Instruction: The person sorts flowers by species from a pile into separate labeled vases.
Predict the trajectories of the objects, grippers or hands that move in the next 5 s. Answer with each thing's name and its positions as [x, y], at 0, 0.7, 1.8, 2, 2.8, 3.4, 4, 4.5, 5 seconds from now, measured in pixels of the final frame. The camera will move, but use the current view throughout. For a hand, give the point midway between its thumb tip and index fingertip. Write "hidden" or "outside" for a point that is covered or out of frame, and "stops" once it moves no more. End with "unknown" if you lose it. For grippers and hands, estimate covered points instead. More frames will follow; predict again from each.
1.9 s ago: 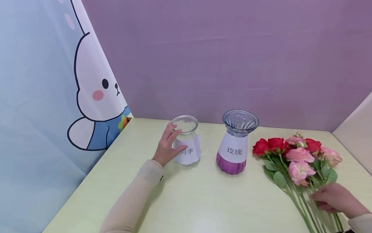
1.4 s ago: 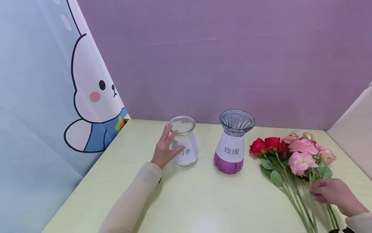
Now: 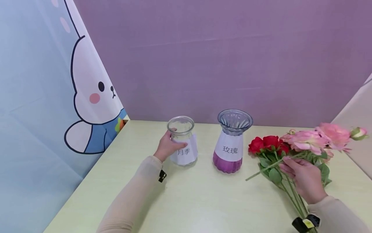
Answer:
pink flower sprig: hidden [282, 154] [258, 125] [242, 112] [202, 100] [193, 100] [190, 110] stops

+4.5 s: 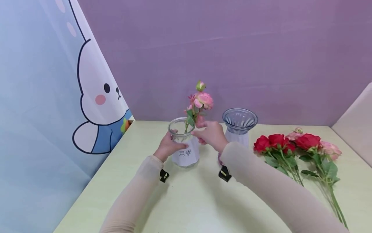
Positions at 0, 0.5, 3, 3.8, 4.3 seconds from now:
pink flower sprig: [327, 171] [327, 171] hidden hidden [340, 129]
right hand: [193, 132] [225, 164] unknown

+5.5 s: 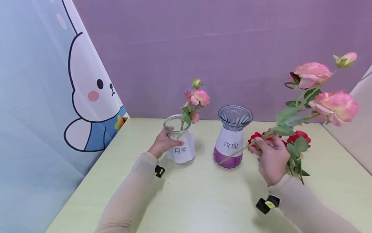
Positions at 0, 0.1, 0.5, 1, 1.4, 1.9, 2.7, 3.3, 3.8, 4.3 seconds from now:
pink flower sprig: [294, 116] [291, 114] [270, 113] [260, 85] [230, 70] [201, 75] [170, 95] [163, 102] stops
left hand: [177, 135] [177, 135] [177, 135] [177, 136] [177, 136] [177, 136] [177, 135] [177, 133] [173, 134] [179, 147]
right hand: [259, 134] [254, 133] [234, 127] [219, 105] [202, 97] [187, 104] [175, 117] [181, 117] [190, 130] [219, 155]

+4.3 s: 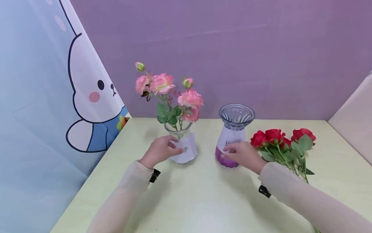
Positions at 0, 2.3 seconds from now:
left hand: [180, 146] [231, 128]
right hand: [221, 155] [277, 150]

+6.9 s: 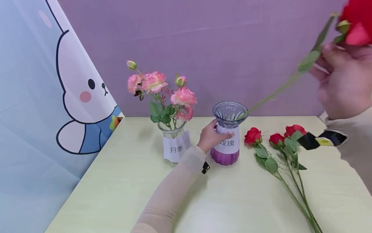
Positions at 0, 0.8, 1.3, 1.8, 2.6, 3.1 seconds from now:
red rose: [311, 63] [253, 87] [245, 97] [254, 97] stops
right hand: [324, 42] [256, 79] [246, 89] [256, 95] [262, 135] [260, 148]

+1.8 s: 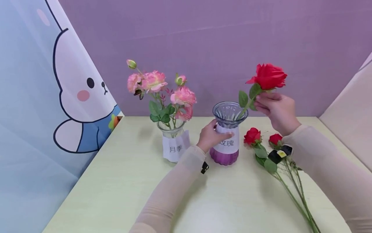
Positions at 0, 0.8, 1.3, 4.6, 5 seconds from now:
red rose: [266, 160] [266, 160] [264, 158] hidden [301, 72]
right hand: [256, 95] [262, 135] [259, 149] unknown

